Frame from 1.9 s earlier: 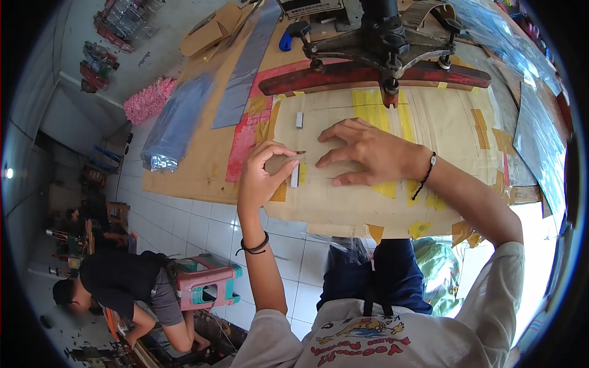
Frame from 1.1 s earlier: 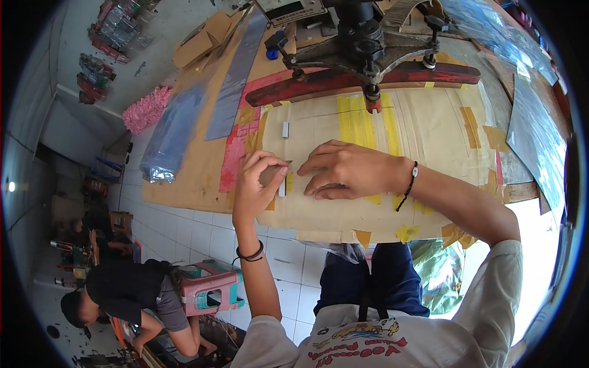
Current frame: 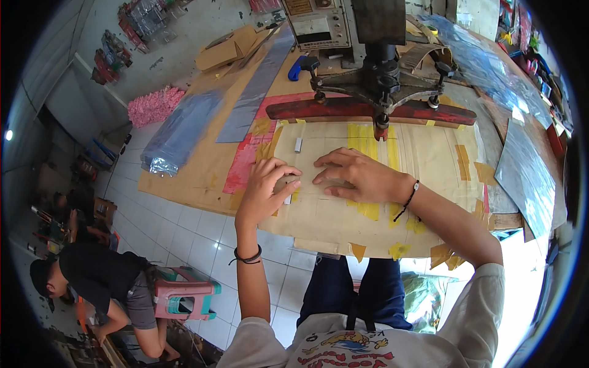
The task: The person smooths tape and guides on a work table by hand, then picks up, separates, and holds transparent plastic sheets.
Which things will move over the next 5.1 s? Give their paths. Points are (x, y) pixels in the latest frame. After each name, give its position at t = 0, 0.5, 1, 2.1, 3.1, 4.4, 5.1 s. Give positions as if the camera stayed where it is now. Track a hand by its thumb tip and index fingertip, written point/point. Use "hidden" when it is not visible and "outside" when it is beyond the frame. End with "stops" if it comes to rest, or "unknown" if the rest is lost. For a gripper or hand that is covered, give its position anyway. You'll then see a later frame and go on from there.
left hand: (301, 185)/(297, 175) (298, 185)/(297, 175) (298, 183)/(295, 176) (324, 184)/(318, 172) (308, 185)/(316, 174) (336, 242)/(334, 212) (326, 167)/(323, 147)
right hand: (330, 193)/(319, 182) (329, 190)/(319, 177) (330, 184)/(324, 154) (339, 190)/(343, 173) (342, 182)/(342, 178) (343, 182)/(354, 178) (335, 191)/(335, 164)

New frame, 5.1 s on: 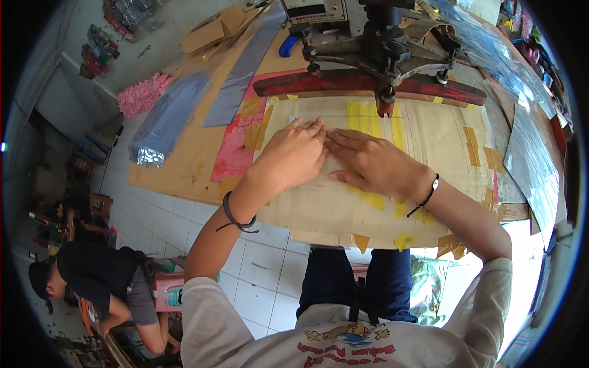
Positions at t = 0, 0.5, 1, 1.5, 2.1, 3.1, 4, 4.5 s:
transparent plastic sheet: (333, 170) (326, 153) (325, 149) (327, 152) (322, 151) stops
left hand: (323, 150)/(319, 127) (324, 150)/(320, 124) (315, 145)/(316, 122) (312, 141)/(316, 120) (318, 133)/(317, 112) (322, 132)/(320, 111) (319, 121)/(316, 98) (322, 118)/(311, 98)
right hand: (335, 176)/(333, 146) (331, 170)/(331, 136) (332, 174)/(333, 139) (333, 178)/(332, 138) (334, 175)/(333, 136) (333, 167)/(336, 133) (336, 167)/(334, 133) (335, 166)/(330, 131)

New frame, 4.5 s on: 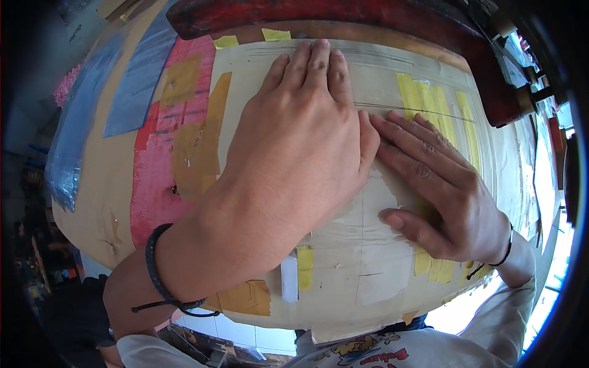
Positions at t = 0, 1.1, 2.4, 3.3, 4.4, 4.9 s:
transparent plastic sheet: (361, 195) (367, 190) (374, 193) (365, 195) (356, 202) (359, 211)
left hand: (355, 109)/(325, 58) (352, 127)/(324, 71) (334, 161)/(343, 116) (361, 143)/(351, 121) (301, 168)/(228, 182) (273, 252)/(234, 233)
right hand: (386, 220)/(377, 142) (392, 193)/(391, 105) (396, 195)/(391, 144) (400, 192)/(392, 141) (370, 260)/(358, 169) (365, 266)/(351, 180)

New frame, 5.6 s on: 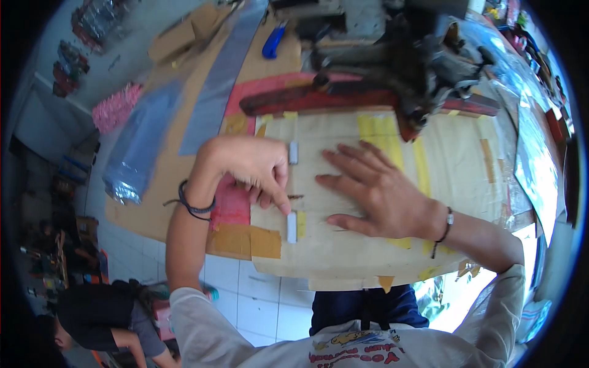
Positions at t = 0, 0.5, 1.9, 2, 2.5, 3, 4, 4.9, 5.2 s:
transparent plastic sheet: (339, 193) (350, 195) (349, 198) (349, 198) (346, 203) (347, 231) (391, 260) (403, 238) (402, 235)
left hand: (284, 213)/(268, 205) (302, 217)/(280, 208) (287, 194)/(277, 200) (285, 192)/(275, 199) (285, 196)/(276, 201) (290, 193)/(280, 196) (389, 275)/(388, 245) (418, 225)/(411, 190) (417, 228)/(410, 192)
right hand: (334, 221)/(325, 178) (345, 215)/(331, 184) (350, 213)/(334, 184) (349, 213)/(335, 185) (348, 213)/(332, 186) (345, 220)/(322, 185) (397, 283)/(392, 266) (407, 285)/(406, 288) (381, 292)/(403, 282)

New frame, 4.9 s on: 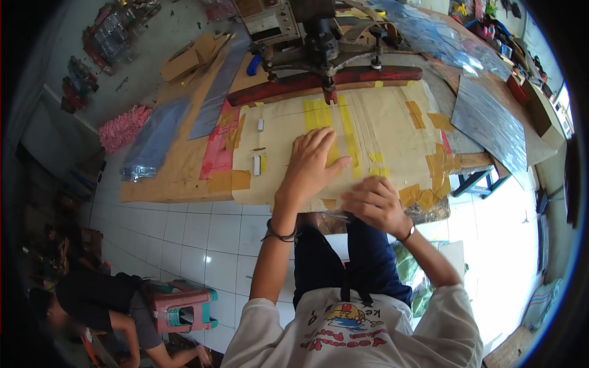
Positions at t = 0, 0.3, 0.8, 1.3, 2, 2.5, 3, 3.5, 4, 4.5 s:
transparent plastic sheet: (337, 169) (333, 164) (333, 161) stops
right hand: (353, 212)/(347, 208) (342, 236)/(358, 222) (331, 228)/(346, 210) (331, 227)/(341, 216) (331, 226)/(340, 217) (331, 227)/(340, 218) (331, 227)/(340, 219) (332, 228)/(341, 221) (331, 228)/(339, 223) (453, 67)/(449, 61)

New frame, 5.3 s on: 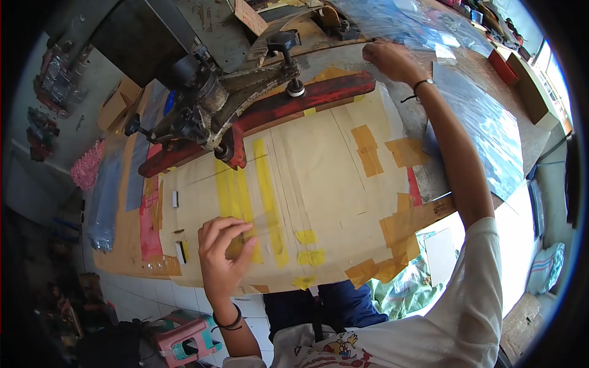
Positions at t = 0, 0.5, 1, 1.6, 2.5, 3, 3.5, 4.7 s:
transparent plastic sheet: (260, 235) (260, 234) (260, 234) (260, 234) (260, 234) (259, 234) (259, 235) (196, 325)
left hand: (251, 240)/(245, 227) (253, 238)/(247, 226) (253, 239)/(246, 227) (254, 239)/(247, 227) (253, 238)/(247, 227) (254, 239)/(248, 228) (254, 239)/(248, 228) (160, 302)/(156, 294)
right hand: (367, 58)/(367, 55) (353, 64)/(349, 60) (358, 71)/(354, 73) (374, 42)/(369, 42) (414, 64)/(413, 64) (414, 63)/(414, 65) (414, 64)/(413, 65) (230, 313)/(235, 291)

